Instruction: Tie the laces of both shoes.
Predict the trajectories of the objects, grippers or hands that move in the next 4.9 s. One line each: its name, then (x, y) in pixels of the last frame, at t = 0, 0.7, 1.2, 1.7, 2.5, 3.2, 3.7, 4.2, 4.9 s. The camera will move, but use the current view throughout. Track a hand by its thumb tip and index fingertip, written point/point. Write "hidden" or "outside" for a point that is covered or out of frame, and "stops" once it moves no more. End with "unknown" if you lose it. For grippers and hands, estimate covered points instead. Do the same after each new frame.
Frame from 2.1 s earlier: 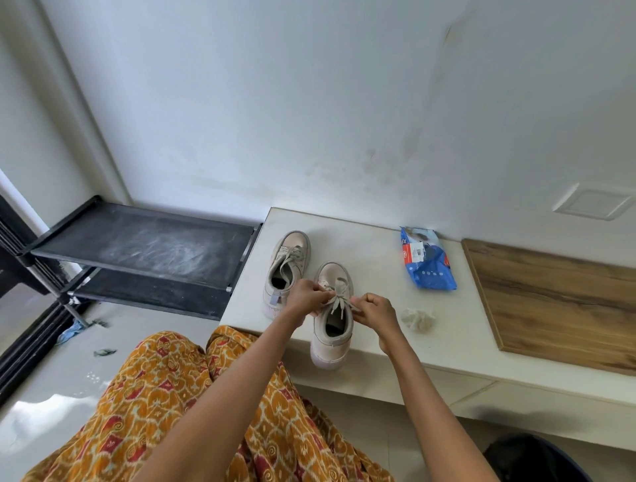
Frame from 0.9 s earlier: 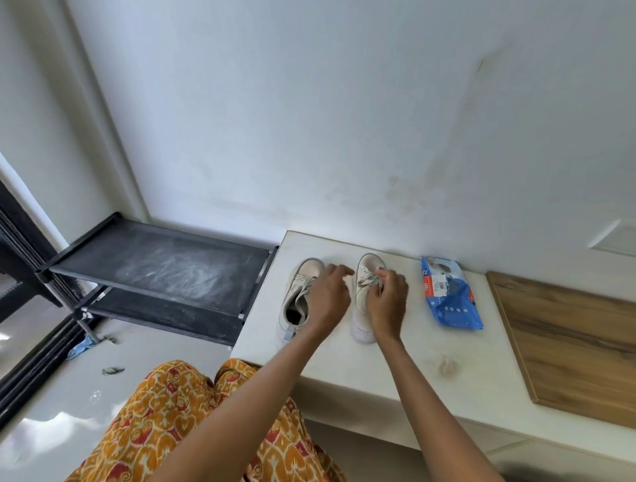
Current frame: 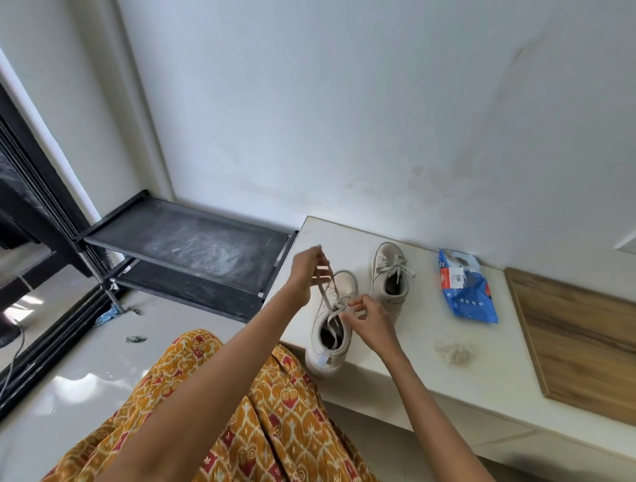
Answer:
left hand: (321, 250)/(327, 260) (327, 285)/(325, 276) (345, 300)/(343, 304) (344, 307)/(343, 309) (337, 304)/(338, 307) (306, 267)/(305, 274) (336, 304)/(328, 300) (320, 305)/(316, 301) (337, 310)/(339, 304)
right hand: (340, 311)/(349, 307) (356, 300)/(351, 291) (377, 272)/(380, 255) (378, 303)/(359, 292) (343, 305)/(340, 307) (391, 288)/(393, 295) (343, 316)/(351, 319) (360, 319)/(365, 332) (344, 298)/(342, 304)

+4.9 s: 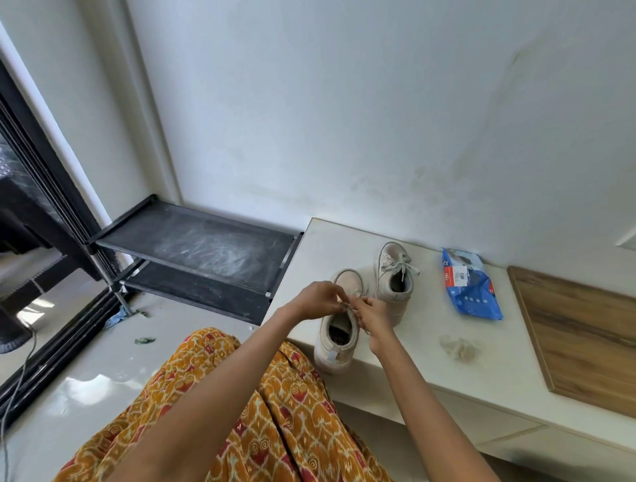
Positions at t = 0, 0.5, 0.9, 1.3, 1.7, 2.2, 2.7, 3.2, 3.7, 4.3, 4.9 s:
left hand: (344, 307)/(345, 301) (331, 303)/(327, 309) (347, 277)/(347, 293) (331, 287)/(328, 291) (338, 306)/(340, 304) (342, 276)/(340, 283) (295, 256)/(309, 261) (326, 293)/(305, 291) (341, 305)/(339, 301) (339, 304)/(332, 310) (339, 301)/(333, 309)
right hand: (351, 294)/(348, 300) (352, 290)/(344, 303) (334, 295)/(336, 299) (344, 295)/(337, 303) (343, 298)/(338, 300) (345, 295)/(342, 290) (376, 300)/(375, 297) (394, 311)/(386, 304) (341, 314)/(350, 319) (416, 263)/(405, 269) (347, 316)/(341, 313)

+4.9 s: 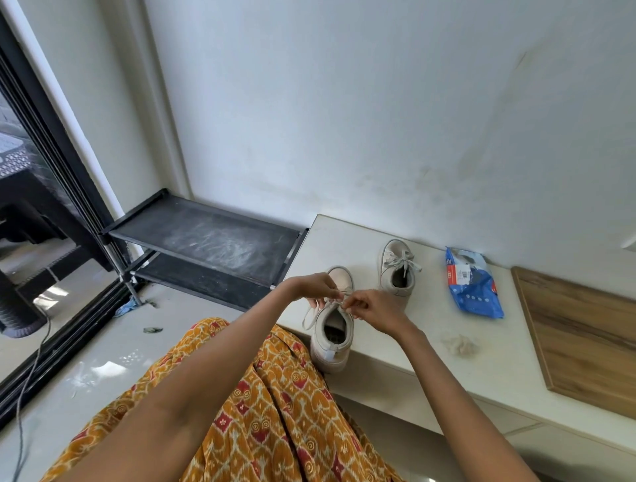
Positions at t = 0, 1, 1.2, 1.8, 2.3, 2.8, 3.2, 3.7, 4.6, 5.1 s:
left hand: (341, 295)/(336, 302) (338, 294)/(342, 293) (339, 294)/(342, 291) (336, 301)/(338, 301) (343, 299)/(340, 300) (344, 300)/(341, 300) (343, 299)/(344, 296) (314, 236)/(320, 263) (335, 301)/(338, 297) (336, 302)/(333, 302)
right hand: (348, 309)/(343, 306) (345, 296)/(336, 297) (343, 298)/(335, 294) (365, 288)/(361, 291) (349, 302)/(350, 308) (360, 311)/(360, 318) (338, 306)/(333, 290) (344, 305)/(342, 306) (343, 305)/(339, 302) (340, 301)/(346, 302)

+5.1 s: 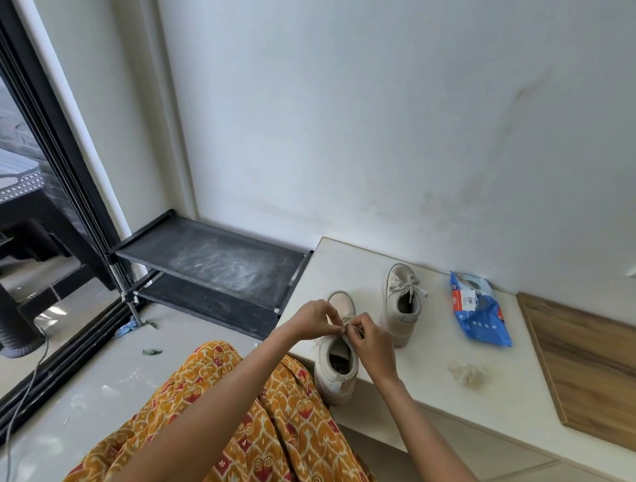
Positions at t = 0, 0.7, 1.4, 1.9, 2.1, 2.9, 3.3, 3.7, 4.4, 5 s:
left hand: (342, 327)/(338, 328) (332, 325)/(343, 326) (338, 324)/(338, 308) (341, 309)/(330, 291) (341, 326)/(340, 321) (332, 327)/(327, 331) (340, 327)/(335, 328) (338, 324)/(331, 326) (337, 334)/(337, 332) (342, 325)/(336, 331)
right hand: (346, 326)/(352, 328) (345, 329)/(351, 329) (342, 334)/(346, 330) (343, 333)/(348, 332) (350, 324)/(360, 314) (357, 331)/(361, 346) (348, 334)/(356, 346) (359, 334)/(365, 348) (345, 338)/(348, 341) (351, 332)/(356, 345)

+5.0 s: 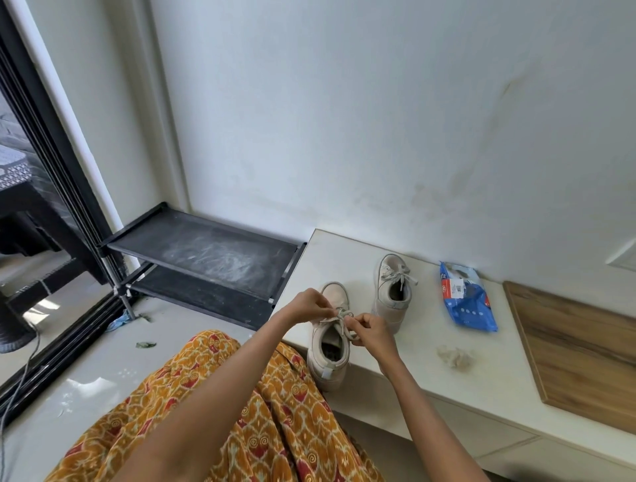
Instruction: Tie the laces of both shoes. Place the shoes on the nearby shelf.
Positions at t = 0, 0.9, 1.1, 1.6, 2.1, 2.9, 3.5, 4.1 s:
white lace-up sneaker: (393, 291) (393, 291) (393, 291) (393, 291) (389, 288) (266, 247) (254, 250) (239, 247)
white lace-up sneaker: (330, 337) (330, 332) (340, 308) (344, 283) (343, 281) (230, 247) (227, 252) (213, 246)
left hand: (335, 312)/(329, 318) (319, 307)/(319, 312) (320, 290)/(320, 287) (346, 305)/(342, 289) (340, 303)/(337, 297) (223, 262)/(223, 255) (216, 268)/(213, 261) (198, 260)/(193, 254)
right hand: (344, 319)/(348, 331) (342, 340)/(345, 337) (352, 314)/(352, 311) (362, 283)/(360, 289) (378, 305)/(388, 303) (250, 257)/(260, 256) (230, 267)/(239, 265) (217, 264)/(223, 257)

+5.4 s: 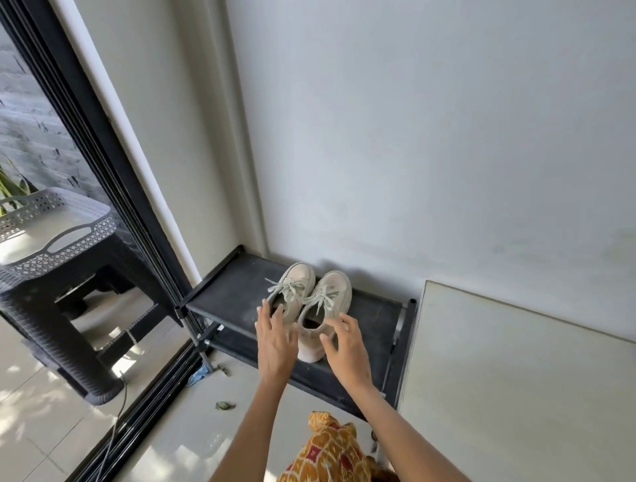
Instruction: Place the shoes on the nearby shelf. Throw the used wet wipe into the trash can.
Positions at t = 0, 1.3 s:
left hand: (293, 327)/(281, 309) outside
right hand: (322, 336)/(324, 321) outside

